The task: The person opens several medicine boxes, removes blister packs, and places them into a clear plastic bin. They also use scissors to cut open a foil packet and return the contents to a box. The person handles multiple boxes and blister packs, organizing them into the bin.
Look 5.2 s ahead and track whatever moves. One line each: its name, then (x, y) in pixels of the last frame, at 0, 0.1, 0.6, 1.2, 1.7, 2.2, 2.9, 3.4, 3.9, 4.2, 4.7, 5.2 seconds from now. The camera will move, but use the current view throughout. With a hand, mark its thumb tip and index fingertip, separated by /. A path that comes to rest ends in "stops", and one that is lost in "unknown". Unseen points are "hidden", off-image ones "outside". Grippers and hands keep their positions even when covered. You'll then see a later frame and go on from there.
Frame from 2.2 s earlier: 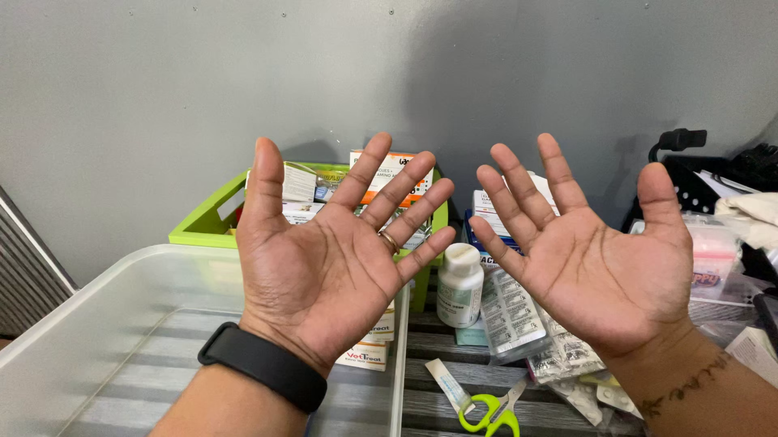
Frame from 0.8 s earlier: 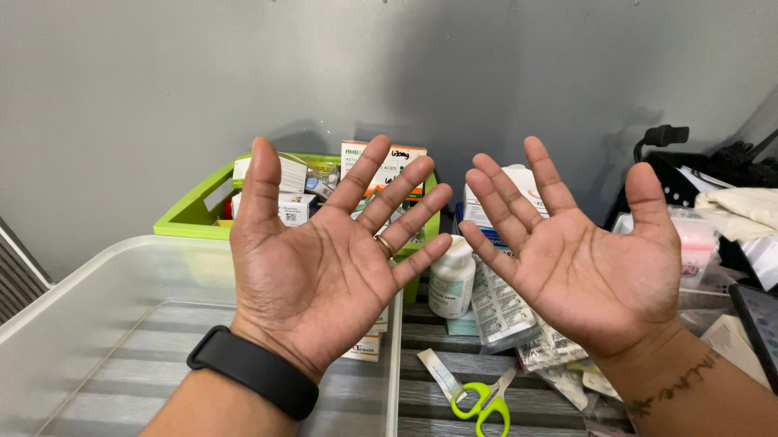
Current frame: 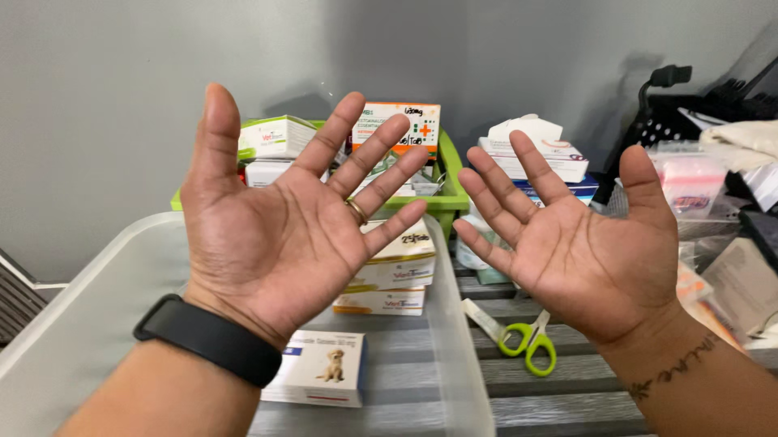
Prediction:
white Carprofen tablet box with dog picture: (314, 368) (314, 368) (306, 360) (259, 240) (285, 281) (301, 241) (232, 191) (241, 148) (241, 184) (237, 190) (291, 167) (337, 137)
left hand: (200, 95)/(363, 97) (186, 92)/(340, 107) (269, 406)/(304, 326) (252, 225)/(230, 199) (125, 223)/(225, 238) (164, 198)/(241, 217) (117, 111)/(195, 150) (93, 109)/(142, 146) (187, 208)/(155, 178) (173, 147)/(147, 119) (130, 110)/(142, 105) (316, 143)/(262, 87)
right hand: (634, 143)/(511, 133) (601, 162)/(494, 146) (464, 242)/(431, 238) (361, 186)/(304, 212) (355, 193)/(290, 237) (344, 161)/(285, 207) (331, 128)/(269, 172) (339, 115)/(277, 159) (331, 132)/(276, 172) (331, 134)/(274, 173) (366, 127)/(308, 162) (401, 122)/(341, 141)

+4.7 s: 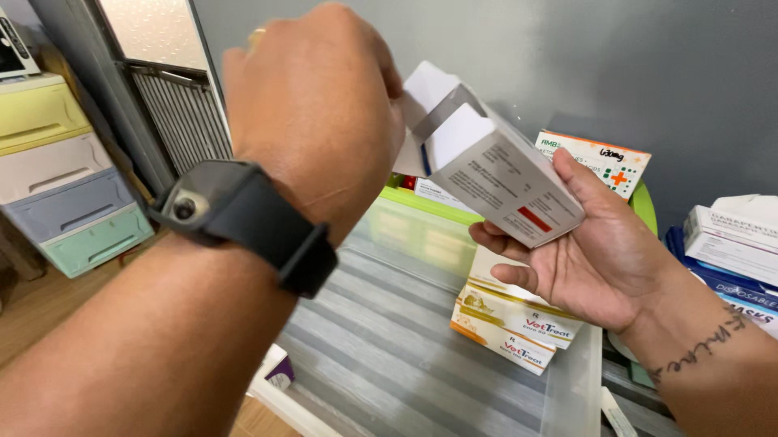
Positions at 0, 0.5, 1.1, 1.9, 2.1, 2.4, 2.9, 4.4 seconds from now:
white Carprofen tablet box with dog picture: (498, 170) (577, 150) (575, 168) (458, 220) (450, 227) (452, 225) (447, 246) (461, 395)
stack of full silver blister packs: hidden hidden hidden (390, 294) (386, 304) (365, 301) (316, 266) (488, 219)
left hand: (376, 100)/(384, 98) (534, 152)/(489, 96) (507, 182)/(501, 107) (384, 243)/(419, 249) (373, 255)/(413, 249) (376, 259)/(399, 252) (320, 241)/(329, 249) (489, 210)/(448, 209)
right hand: (563, 155)/(488, 176) (609, 158)/(533, 163) (622, 132)/(543, 153) (491, 144)/(483, 165) (472, 157)/(481, 173) (489, 148)/(489, 187) (493, 215)/(473, 224) (530, 202)/(487, 207)

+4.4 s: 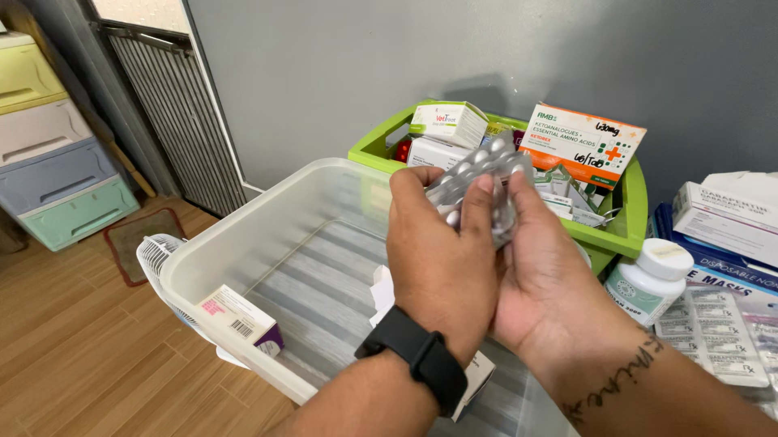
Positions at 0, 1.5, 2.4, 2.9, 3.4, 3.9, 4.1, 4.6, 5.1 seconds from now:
stack of full silver blister packs: (477, 185) (478, 182) (378, 168) (329, 193) (515, 232) (545, 228) (537, 229) (492, 233) (466, 223)
cut silver blister piece with several pills: hidden (489, 259) (440, 256) (388, 265) stops
left hand: (476, 174)/(437, 174) (483, 198)/(458, 178) (373, 183)/(356, 167) (316, 186)/(327, 194) (506, 220)/(460, 217) (484, 202)/(482, 216) (504, 200)/(508, 208) (472, 224)/(484, 223) (474, 214)/(489, 216)
right hand: (519, 169)/(476, 173) (511, 202)/(478, 206) (445, 212)/(417, 218) (448, 169)/(445, 207) (516, 211)/(488, 221) (580, 220)/(526, 208) (560, 231)/(526, 201) (523, 224)/(491, 206) (515, 225)/(482, 223)

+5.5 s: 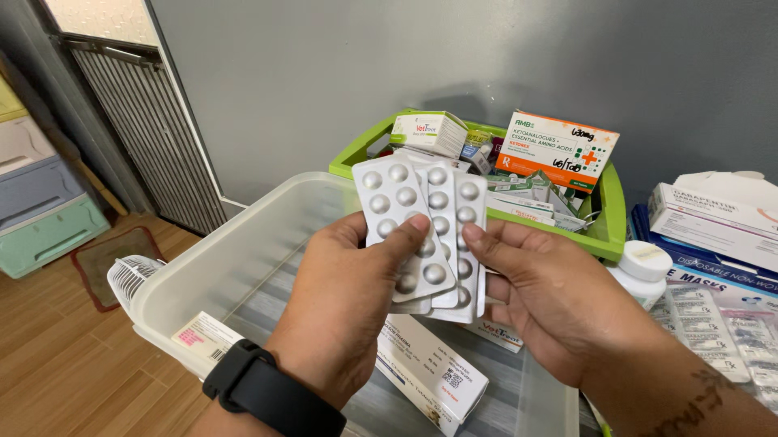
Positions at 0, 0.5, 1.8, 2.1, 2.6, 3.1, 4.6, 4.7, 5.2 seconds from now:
white Carprofen tablet box with dog picture: (429, 374) (429, 374) (426, 314) (449, 303) (432, 328) (473, 291) (486, 314) (485, 315) (493, 307)
stack of full silver blister packs: (421, 234) (441, 225) (397, 156) (430, 161) (471, 167) (473, 199) hidden hidden (497, 244)
cut silver blister piece with several pills: (370, 275) (370, 275) (370, 275) (370, 275) (370, 275) hidden (406, 226) (458, 179) hidden
left hand: (420, 221)/(430, 225) (433, 206)/(447, 199) (406, 151)/(419, 142) (452, 170)/(414, 74) (488, 191)/(483, 90) (477, 210)/(476, 144) (392, 196)/(394, 210) (421, 164)/(423, 174) (413, 221)/(402, 227)
right hand: (477, 228)/(450, 237) (505, 206)/(474, 223) (436, 324)/(462, 239) (462, 316)/(489, 229) (441, 348)/(494, 218) (459, 311)/(521, 190) (484, 324)/(545, 224) (486, 326)/(545, 231) (493, 321)/(559, 225)

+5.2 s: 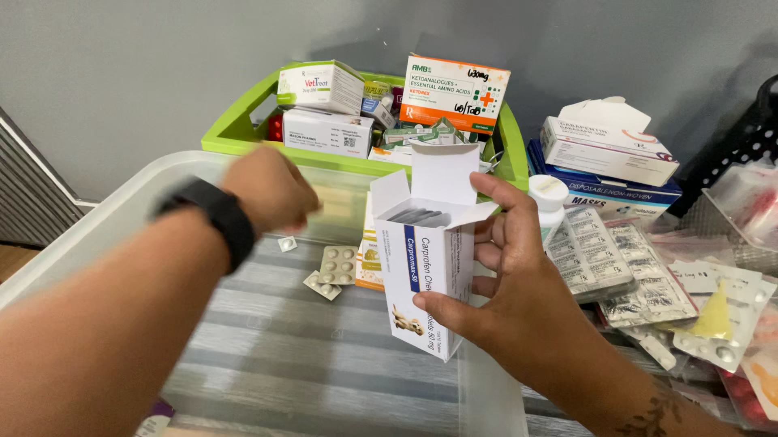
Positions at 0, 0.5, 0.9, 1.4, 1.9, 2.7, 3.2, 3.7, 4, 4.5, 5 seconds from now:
white Carprofen tablet box with dog picture: (423, 282) (427, 285) (410, 266) (408, 265) (435, 253) (426, 271) (423, 268) (422, 266) (424, 272) (415, 271) (399, 268)
cut silver blister piece with several pills: (338, 265) (336, 281) (335, 72) (409, 161) hidden hidden hidden hidden hidden hidden hidden
two-pill blister piece: (322, 286) (322, 286) (322, 286) (322, 286) (328, 321) (355, 309) (381, 267) (432, 186) hidden hidden hidden
single-pill blister piece: (287, 244) (287, 244) (287, 244) (287, 244) (287, 244) (287, 244) (287, 244) (287, 244) (289, 234) (292, 218) hidden
left hand: (321, 203)/(310, 211) (350, 286)/(321, 284) (304, 83)/(279, 55) (417, 155)/(392, 129) (332, 318)/(328, 296) (347, 314)/(344, 306) (318, 193)/(318, 196) (302, 151)/(291, 165) (299, 267)/(303, 266) (299, 200)/(296, 213) (309, 103)/(311, 127)
right hand: (427, 302)/(476, 185) (430, 304)/(478, 187) (420, 283)/(456, 169) (420, 286)/(451, 156) (448, 277)/(489, 163) (436, 293)/(469, 174) (434, 292)/(465, 174) (432, 287)/(467, 171) (433, 294)/(468, 180) (427, 290)/(453, 177) (415, 284)/(473, 140)

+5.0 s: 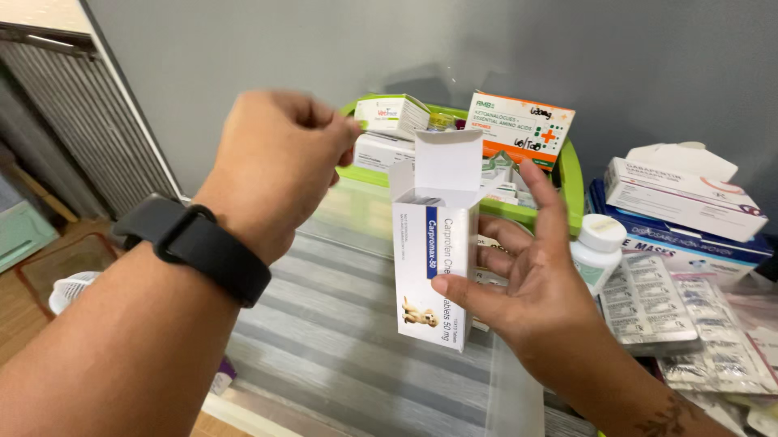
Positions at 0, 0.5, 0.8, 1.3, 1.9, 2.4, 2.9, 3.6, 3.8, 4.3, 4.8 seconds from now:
white Carprofen tablet box with dog picture: (434, 272) (400, 293) (392, 298) (407, 272) (455, 330) (450, 339) stops
green and white VetTreat Doxy 200 box: (391, 117) (391, 117) (391, 117) (391, 117) (391, 117) (391, 117) (402, 115) (441, 128) (436, 165) (401, 240) (353, 303)
left hand: (374, 127)/(374, 146) (367, 188)/(386, 193) (361, 210)/(384, 207) (368, 247)/(366, 199) (455, 321)/(408, 281) (452, 247)/(395, 266) (385, 125)/(399, 85) (431, 180)/(433, 114) (460, 221)/(456, 150) (367, 272)/(378, 182) (357, 305)/(343, 238)
right hand: (445, 285)/(511, 166) (413, 306)/(409, 209) (405, 314)/(416, 179) (458, 235)/(450, 145) (573, 274)/(553, 259) (547, 282)/(533, 273) (523, 233)/(505, 225) (521, 143)/(486, 148) (492, 136)/(438, 155) (471, 183)/(409, 195) (438, 238)/(374, 233)

